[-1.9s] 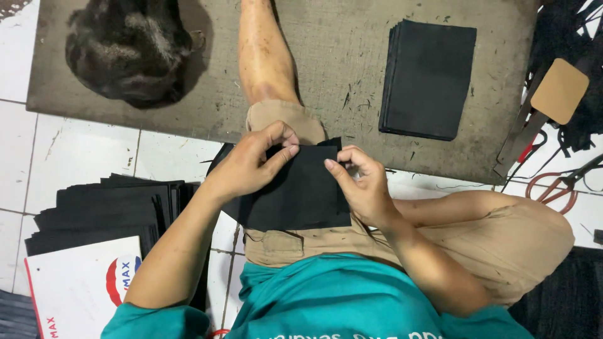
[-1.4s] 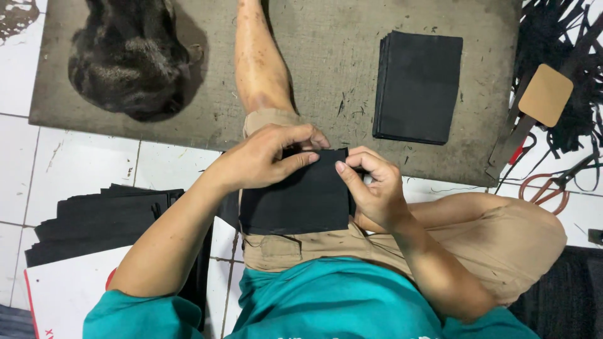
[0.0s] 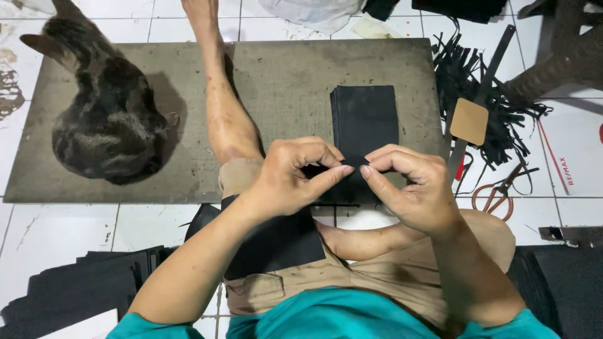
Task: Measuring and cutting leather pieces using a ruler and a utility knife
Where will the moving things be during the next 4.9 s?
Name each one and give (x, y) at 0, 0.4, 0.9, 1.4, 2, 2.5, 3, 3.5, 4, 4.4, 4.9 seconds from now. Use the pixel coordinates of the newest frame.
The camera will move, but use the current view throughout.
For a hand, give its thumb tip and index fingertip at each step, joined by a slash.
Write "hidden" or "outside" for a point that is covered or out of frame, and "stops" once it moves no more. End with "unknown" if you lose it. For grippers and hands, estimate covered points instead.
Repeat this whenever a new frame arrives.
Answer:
black leather sheet: (347, 185) (357, 182) (373, 180) (358, 169) (377, 165) (377, 161) (377, 158) (378, 159) (375, 158) (363, 156) (356, 147)
left hand: (343, 172)/(338, 174) (352, 166)/(346, 170) (331, 188)/(322, 183) (294, 166)/(297, 163) (301, 156)/(302, 156) (304, 148)/(305, 143) (308, 148)/(301, 141) (305, 142)/(301, 141) (305, 139)/(300, 136) (308, 130)/(285, 98) (319, 110)/(316, 97)
right hand: (364, 166)/(365, 179) (372, 165)/(373, 174) (402, 146)/(397, 140) (432, 145)/(434, 143) (454, 151)/(459, 147) (459, 152)/(467, 149) (460, 157)/(468, 157) (462, 157)/(468, 154) (456, 154)/(462, 153) (442, 149)/(443, 148) (414, 152)/(415, 151)

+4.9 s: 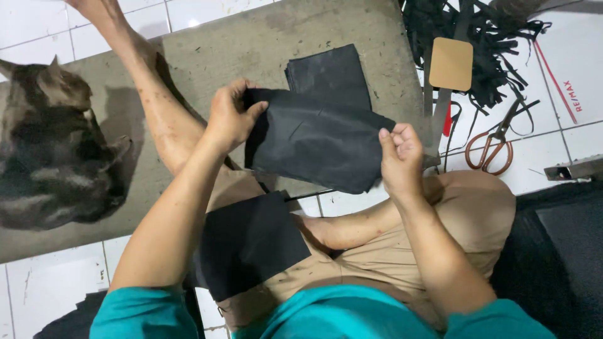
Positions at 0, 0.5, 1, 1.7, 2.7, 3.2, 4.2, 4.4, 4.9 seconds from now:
black leather sheet: (318, 139) (328, 99) (328, 105) (328, 102) (324, 94) (318, 94) (321, 98) (332, 99) (332, 99)
left hand: (266, 108)/(259, 93) (329, 44)/(335, 22) (327, 60)/(333, 35) (327, 59)/(330, 31) (349, 120)/(346, 90) (344, 124)/(344, 93) (338, 122)/(329, 90) (280, 128)/(267, 102) (238, 229)/(225, 210)
right hand: (385, 130)/(386, 128) (358, 152)/(359, 143) (353, 152)/(356, 146) (351, 150)/(356, 147) (352, 151)/(359, 149) (342, 122)/(348, 103) (358, 118)/(363, 98) (376, 107)/(381, 91) (267, 209)/(276, 180)

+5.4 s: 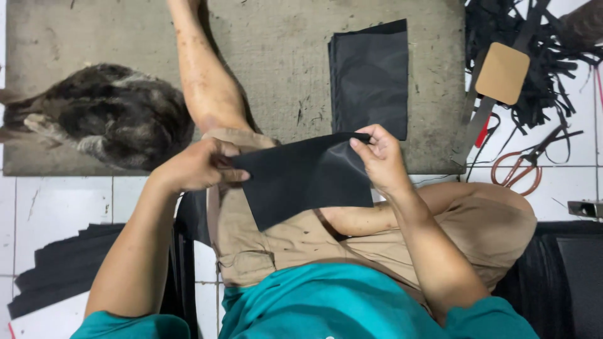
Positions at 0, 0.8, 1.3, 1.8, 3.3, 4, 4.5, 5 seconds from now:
black leather sheet: (305, 179) (343, 95) (368, 84) (368, 80) (364, 76) (368, 85) stops
wrinkled black leather sheet: (193, 215) (193, 215) (193, 215) (193, 215) (193, 215) (208, 214) (156, 230) (212, 215)
left hand: (245, 183)/(236, 177) (331, 36)/(326, 30) (375, 32)/(379, 23) (369, 29)/(374, 23) (346, 98)/(319, 75) (197, 200)/(175, 190) (146, 229)/(146, 227) (154, 211)/(144, 191)
right hand: (351, 141)/(354, 133) (391, 129)/(392, 121) (390, 130)/(391, 127) (392, 122)/(389, 121) (386, 124)/(405, 109) (361, 147)/(370, 124) (317, 165)/(321, 139) (277, 175)/(277, 139)

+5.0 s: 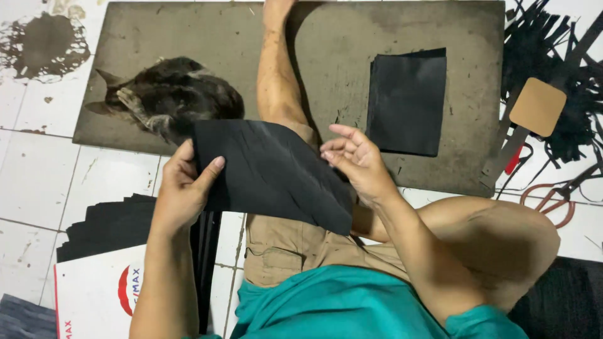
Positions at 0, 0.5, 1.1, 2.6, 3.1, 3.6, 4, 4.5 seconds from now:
wrinkled black leather sheet: (269, 174) (282, 167) (313, 169) (333, 155) (345, 152) (343, 152) (354, 151) (361, 151)
left hand: (223, 159)/(220, 141) (244, 160)/(230, 129) (263, 160)/(261, 152) (277, 165)/(275, 169) (277, 164)/(275, 168) (274, 160)/(270, 163) (282, 157)/(275, 162) (290, 150)/(285, 156)
right hand: (327, 156)/(332, 127) (331, 154)/(346, 136) (371, 152)/(381, 141) (407, 153)/(412, 157) (429, 159)/(438, 158) (424, 160)/(436, 163) (430, 155)/(441, 158) (435, 158)/(445, 163)

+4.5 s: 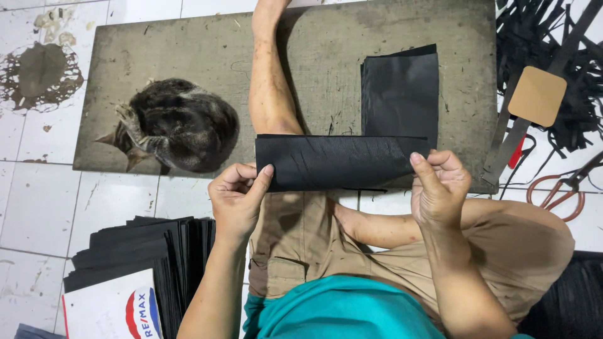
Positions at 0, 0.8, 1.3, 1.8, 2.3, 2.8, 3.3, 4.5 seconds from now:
wrinkled black leather sheet: (341, 162) (402, 101) (398, 102) (395, 103) (397, 105) (388, 105) (394, 111) hidden
stack of black leather sheets: (399, 96) (399, 96) (399, 96) (399, 96) (399, 96) (388, 107) (393, 112) (390, 137)
left hand: (269, 170)/(265, 177) (388, 52)/(394, 42) (405, 57)/(406, 51) (403, 61)/(400, 53) (405, 62)/(400, 52) (388, 123)/(358, 95) (384, 122)/(354, 104) (355, 146)/(351, 120)
right hand: (417, 159)/(427, 163) (429, 156)/(440, 140) (417, 151)/(424, 144) (410, 150)/(419, 147) (411, 151)/(421, 146) (410, 120)/(431, 119) (406, 119)/(410, 117) (427, 162)/(437, 133)

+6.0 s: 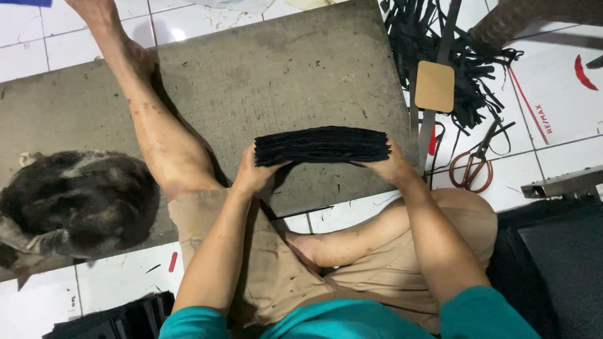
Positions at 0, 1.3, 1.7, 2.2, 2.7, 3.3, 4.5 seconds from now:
wrinkled black leather sheet: hidden hidden hidden (326, 141) (312, 131) (307, 127) (291, 126)
stack of black leather sheets: (322, 147) (325, 150) (323, 148) (327, 137) (312, 132) (307, 128) (292, 128)
left hand: (287, 164)/(278, 146) (284, 164)/(277, 153) (288, 165)/(278, 150) (291, 141)/(280, 125) (302, 108)/(298, 94) (278, 87)/(262, 64) (231, 132)/(258, 142)
right hand: (352, 160)/(354, 141) (349, 161)/(354, 143) (356, 163)/(358, 144) (360, 164)/(370, 145) (313, 160)/(321, 159) (323, 173)/(317, 186) (320, 136)/(331, 124)

